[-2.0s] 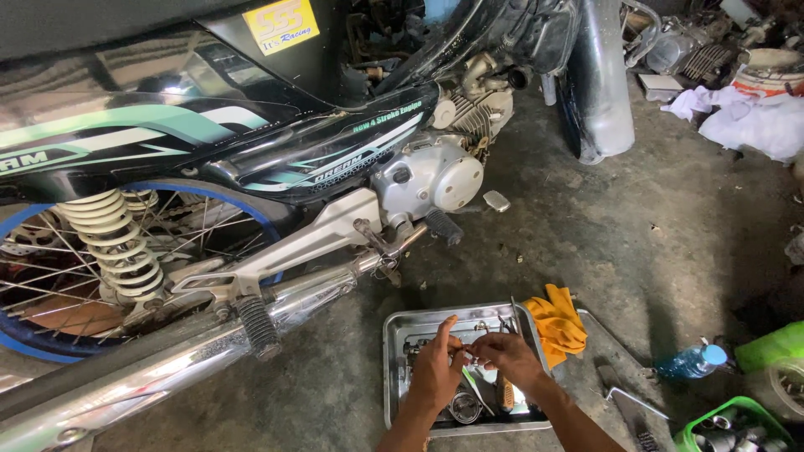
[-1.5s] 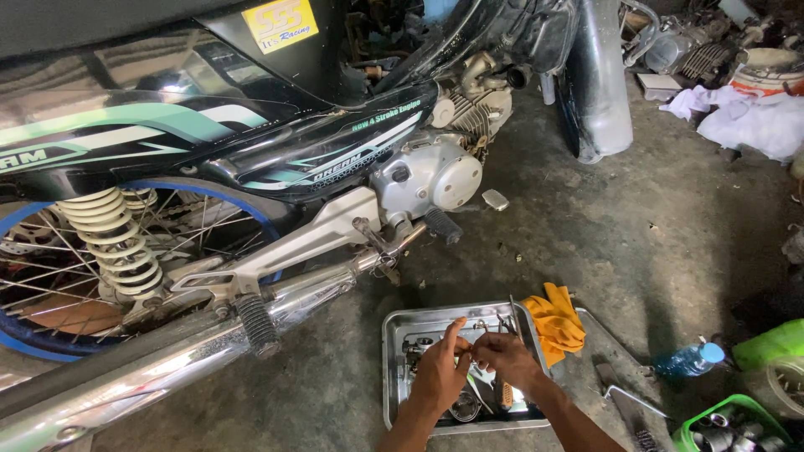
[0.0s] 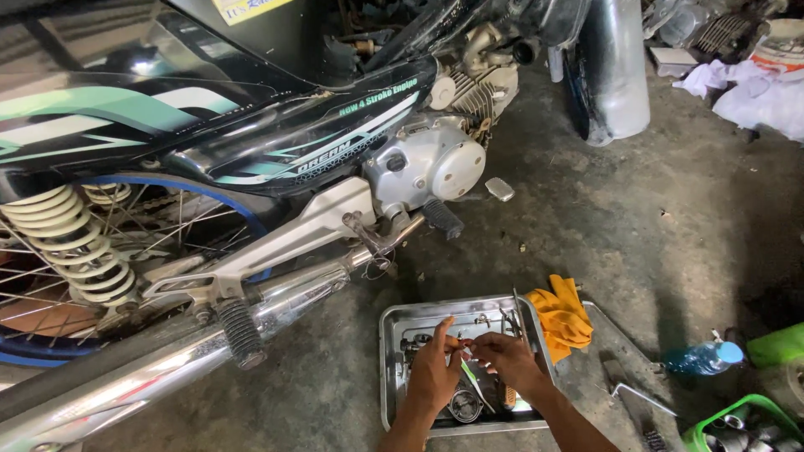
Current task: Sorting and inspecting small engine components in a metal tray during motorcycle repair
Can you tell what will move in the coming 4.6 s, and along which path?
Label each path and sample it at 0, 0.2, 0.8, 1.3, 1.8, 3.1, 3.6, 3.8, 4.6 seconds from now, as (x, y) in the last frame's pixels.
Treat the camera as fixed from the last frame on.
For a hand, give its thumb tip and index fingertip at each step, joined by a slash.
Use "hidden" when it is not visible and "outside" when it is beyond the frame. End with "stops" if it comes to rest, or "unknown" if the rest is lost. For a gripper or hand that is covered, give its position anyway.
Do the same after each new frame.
metal carburetor body: (413, 349) (413, 349) (413, 349) (413, 349) (425, 358) (435, 378) stops
screwdriver with amber and black handle: (505, 320) (505, 320) (505, 320) (505, 320) (509, 356) (496, 406) (495, 407) (493, 405) (491, 397)
left hand: (459, 357)/(452, 320) (445, 356)/(440, 325) (438, 381)/(426, 329) (434, 372)/(411, 327) (429, 369)/(396, 329) (422, 376)/(402, 337) stops
right hand: (477, 350)/(473, 349) (492, 345)/(486, 342) (493, 349)/(498, 342) (490, 350)/(497, 339) (506, 372)/(527, 354) (495, 412)/(494, 403) (497, 406)/(499, 411) (498, 399)/(508, 416) (496, 391)/(507, 418)

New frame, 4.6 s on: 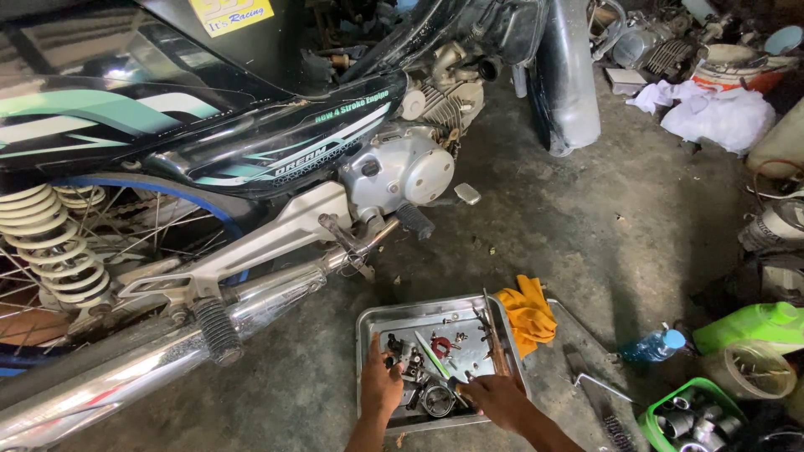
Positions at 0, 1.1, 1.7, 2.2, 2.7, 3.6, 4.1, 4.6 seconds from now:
right hand: (464, 382)/(475, 409) (468, 395)/(466, 383) (470, 389)/(467, 373) (467, 384)/(469, 381) (465, 378)/(472, 394) (465, 386)/(466, 380) stops

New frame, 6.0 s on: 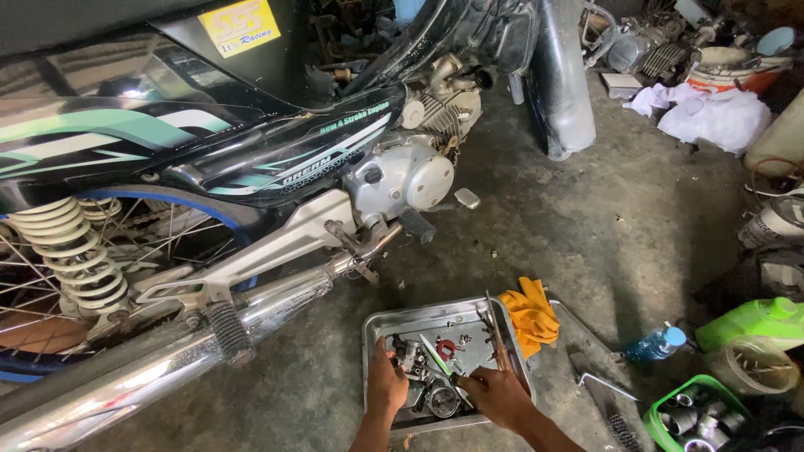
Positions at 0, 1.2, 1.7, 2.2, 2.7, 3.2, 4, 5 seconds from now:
right hand: (465, 384)/(469, 391) (472, 392)/(467, 376) (470, 391)/(467, 376) (472, 392)/(467, 374) (476, 396)/(474, 380) (479, 393)/(477, 376) (474, 395)/(474, 396) (470, 397)/(473, 389)

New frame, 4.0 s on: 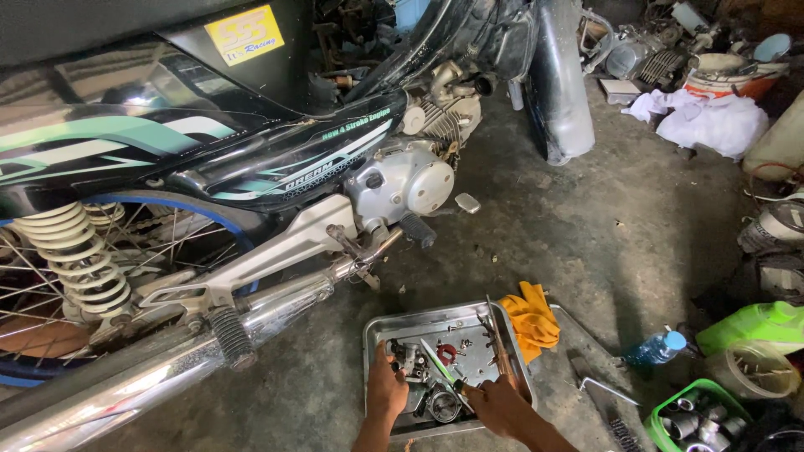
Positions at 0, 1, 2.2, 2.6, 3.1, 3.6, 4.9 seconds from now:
metal carburetor body: (408, 360) (408, 359) (438, 350) (424, 352) (399, 355) (405, 354) (411, 362)
screwdriver with amber and black handle: (464, 388) (464, 385) (464, 351) (467, 351) (481, 341) (470, 337) (484, 357)
left hand: (397, 378)/(382, 344) (399, 374)/(384, 343) (437, 361)/(416, 326) (424, 357)/(400, 327) (399, 358)/(376, 333) (400, 354)/(379, 332) (457, 366)/(457, 325)
right hand: (474, 399)/(474, 399) (471, 400)/(473, 393) (456, 366)/(464, 369) (458, 364)/(466, 373) (472, 355)/(480, 368) (465, 344)/(467, 348) (503, 353)/(498, 356)

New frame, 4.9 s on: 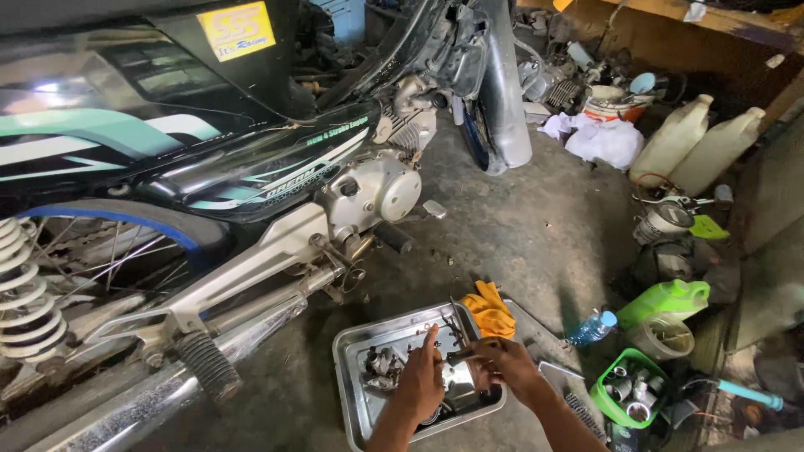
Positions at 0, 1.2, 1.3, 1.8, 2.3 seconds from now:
screwdriver with amber and black handle: (462, 355) (453, 318) (469, 314) (515, 316) (507, 316)
orange rag: (490, 311) (491, 317) (492, 314) (507, 296) (529, 333)
left hand: (437, 368)/(433, 328) (439, 348)/(422, 318) (451, 343)/(435, 313) (513, 332)/(499, 299) (501, 331)/(488, 295)
right hand: (479, 348)/(474, 352) (506, 299)/(486, 299) (511, 290)/(490, 294) (530, 283)/(540, 275) (554, 275)/(541, 295)

